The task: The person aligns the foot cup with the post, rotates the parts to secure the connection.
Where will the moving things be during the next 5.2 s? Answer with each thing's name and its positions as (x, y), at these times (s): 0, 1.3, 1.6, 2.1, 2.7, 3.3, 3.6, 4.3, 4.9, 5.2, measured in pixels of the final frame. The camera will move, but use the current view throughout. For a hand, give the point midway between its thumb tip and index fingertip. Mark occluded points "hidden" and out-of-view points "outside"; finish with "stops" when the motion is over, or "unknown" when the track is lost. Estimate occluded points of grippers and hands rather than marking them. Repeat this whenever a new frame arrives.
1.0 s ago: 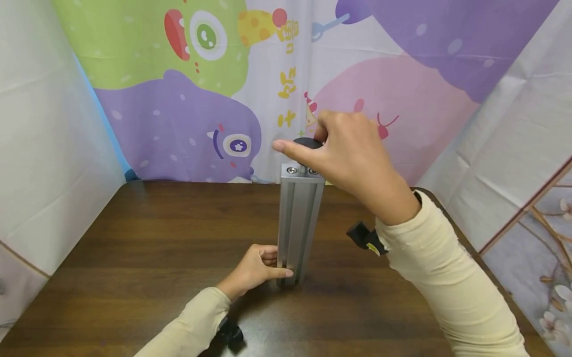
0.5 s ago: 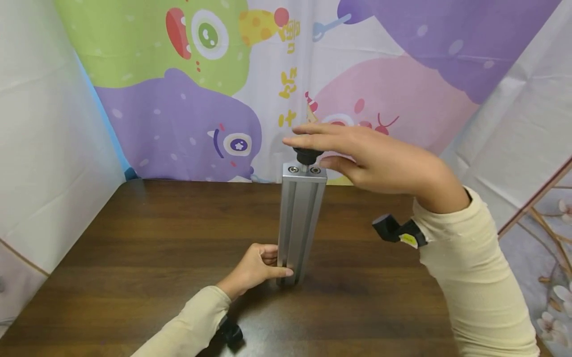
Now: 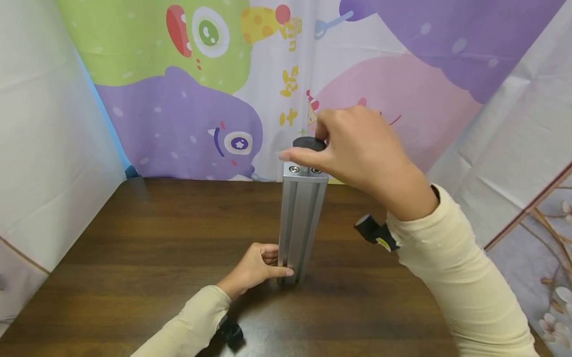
right hand: (303, 156) (299, 153) (303, 154) (305, 147) (304, 155) (304, 151) (297, 150) (298, 148) (296, 146) (299, 152)

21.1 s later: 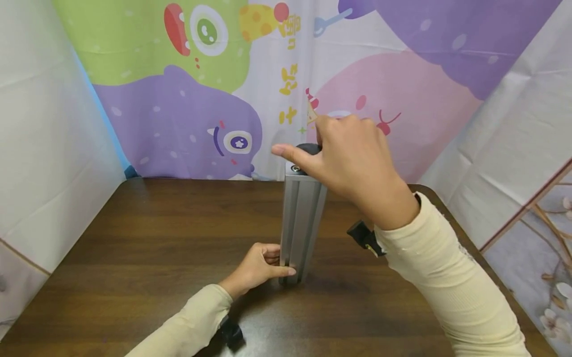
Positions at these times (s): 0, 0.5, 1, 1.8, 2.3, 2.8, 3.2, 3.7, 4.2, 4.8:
silver aluminum post: (301, 223) (302, 223) (302, 223) (302, 223) (302, 223) (302, 223) (302, 222) (302, 220) (315, 208) (330, 214)
black foot cup: (309, 150) (309, 160) (308, 151) (306, 155) (308, 152) (309, 154) (307, 156) (309, 152) (341, 141) (385, 160)
left hand: (292, 259) (292, 258) (292, 259) (292, 259) (292, 259) (293, 259) (292, 259) (293, 255) (296, 245) (288, 249)
right hand: (299, 155) (299, 158) (300, 157) (298, 157) (304, 157) (293, 157) (291, 157) (295, 151) (322, 140) (365, 158)

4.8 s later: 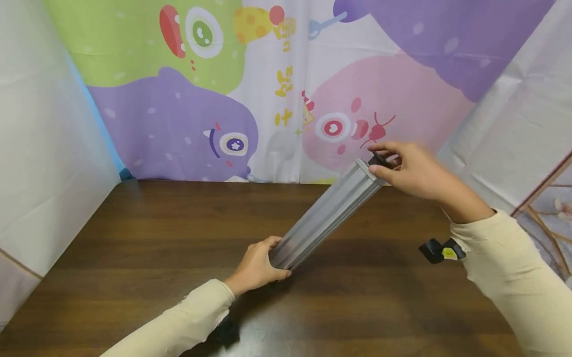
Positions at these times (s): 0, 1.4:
silver aluminum post: (326, 216) (277, 276)
black foot cup: (380, 162) (351, 274)
left hand: (284, 251) (227, 272)
right hand: (360, 160) (341, 268)

